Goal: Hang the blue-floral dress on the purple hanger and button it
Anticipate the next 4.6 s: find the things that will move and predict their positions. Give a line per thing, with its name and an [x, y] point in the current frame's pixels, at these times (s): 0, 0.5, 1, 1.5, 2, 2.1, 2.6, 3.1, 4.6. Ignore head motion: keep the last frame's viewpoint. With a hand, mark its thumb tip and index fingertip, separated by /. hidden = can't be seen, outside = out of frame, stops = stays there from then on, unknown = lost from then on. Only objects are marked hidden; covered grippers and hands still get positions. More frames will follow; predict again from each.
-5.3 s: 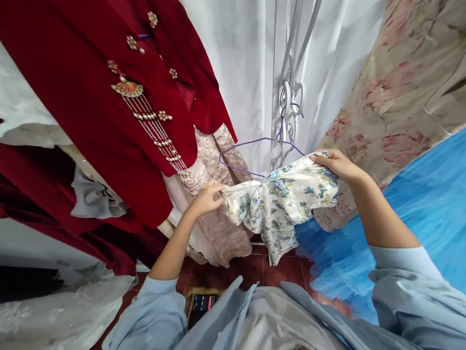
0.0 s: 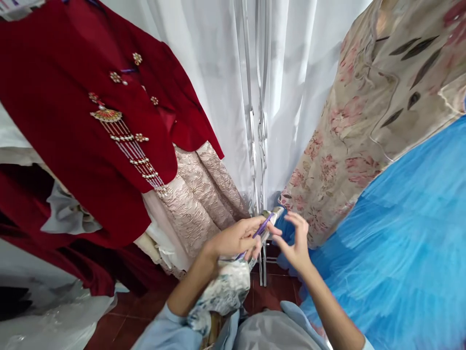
white dress with blue flowers: [227, 284] [272, 230] [265, 219] [270, 211] [272, 216] [270, 214] stops
purple wire hanger: [259, 232] [288, 160] [263, 169] stops
left hand: [266, 243]/[275, 234] [221, 157]/[234, 161] [216, 189]/[211, 184] [262, 210]/[261, 212] [269, 237]/[268, 239] [266, 238]/[265, 234] [263, 215]/[263, 216] [262, 210]/[262, 212] [265, 231]/[265, 240]
right hand: [272, 236]/[275, 223] [334, 190]/[329, 196] [315, 190]/[316, 190] [317, 214]/[321, 215] [269, 230]/[276, 240] [269, 231]/[277, 241] [270, 234]/[273, 243] [273, 237]/[276, 246] [265, 228]/[264, 236]

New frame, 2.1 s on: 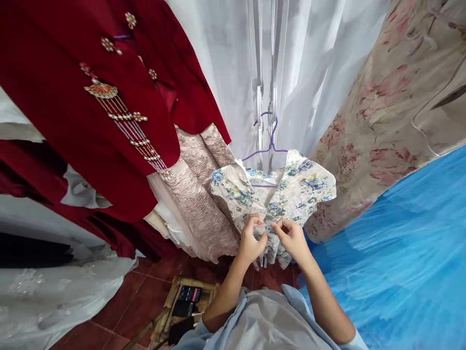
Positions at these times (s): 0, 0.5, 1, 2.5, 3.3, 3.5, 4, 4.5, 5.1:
white dress with blue flowers: [272, 206] [271, 202] [270, 201] [271, 203] [266, 207] [265, 207] [263, 202] [265, 202] [260, 210]
left hand: [266, 230]/[265, 226] [266, 205]/[266, 207] [266, 201]/[266, 202] [266, 223]/[265, 231] [260, 231]/[261, 232] [261, 238]/[263, 237] [257, 242]/[260, 238] [262, 241]/[262, 243] [253, 200]/[255, 188]
right hand: [270, 223]/[277, 234] [270, 226]/[273, 235] [274, 229]/[276, 238] [266, 220]/[265, 227] [259, 228]/[260, 238] [261, 211]/[260, 221] [258, 207]/[265, 219] [259, 209]/[262, 221] [264, 178]/[265, 186]

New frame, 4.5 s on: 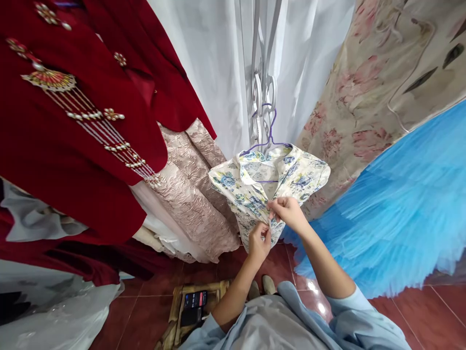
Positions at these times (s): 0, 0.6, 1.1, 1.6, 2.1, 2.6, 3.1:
white dress with blue flowers: [268, 193] [272, 200] [267, 189] [265, 201] [278, 242] [293, 233] [280, 206]
left hand: [269, 230]/[270, 232] [263, 192]/[261, 180] [243, 148]/[247, 151] [211, 187]/[221, 189] [284, 224]/[280, 211] [242, 218]/[240, 220] [251, 177]/[247, 182]
right hand: [267, 200]/[270, 211] [272, 168]/[273, 176] [265, 188]/[266, 194] [255, 217]/[254, 219] [282, 217]/[278, 221] [325, 198]/[319, 197] [322, 173]/[320, 178]

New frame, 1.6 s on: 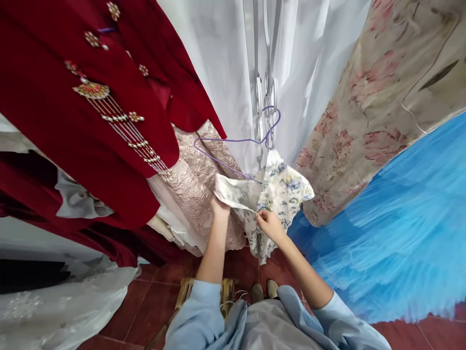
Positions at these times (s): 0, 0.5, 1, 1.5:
white dress with blue flowers: [268, 201] [275, 243] [291, 235] [279, 207]
left hand: [216, 185]/[226, 187] [283, 225]/[281, 213] [242, 215]/[241, 217] [251, 176]/[247, 181]
right hand: [256, 217]/[256, 219] [281, 218]/[277, 222] [327, 202]/[322, 201] [328, 177]/[326, 182]

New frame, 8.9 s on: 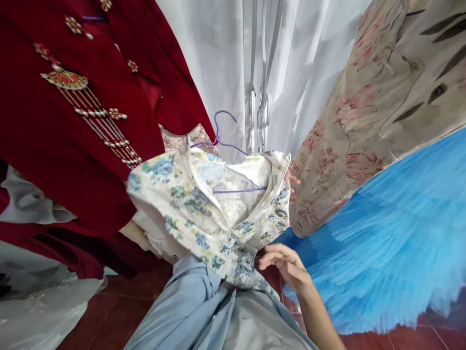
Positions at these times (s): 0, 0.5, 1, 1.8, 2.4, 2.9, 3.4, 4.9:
white dress with blue flowers: hidden hidden [250, 211] [249, 208] [252, 211] [261, 209] [252, 202] [285, 227]
right hand: [288, 266]/[266, 251] [285, 260]/[276, 255] [243, 228]/[247, 236] [259, 172]/[260, 175] [259, 164]/[263, 173] [259, 179]/[263, 184] [246, 220]/[248, 224] unknown

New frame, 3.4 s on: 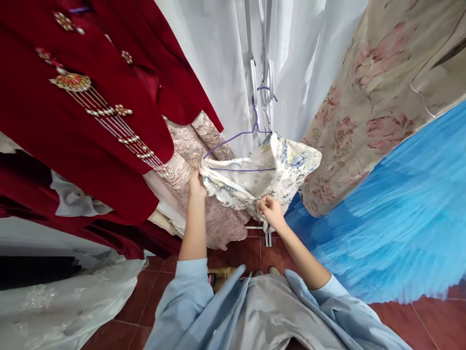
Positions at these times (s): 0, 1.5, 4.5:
white dress with blue flowers: [262, 185] [297, 205] [261, 190]

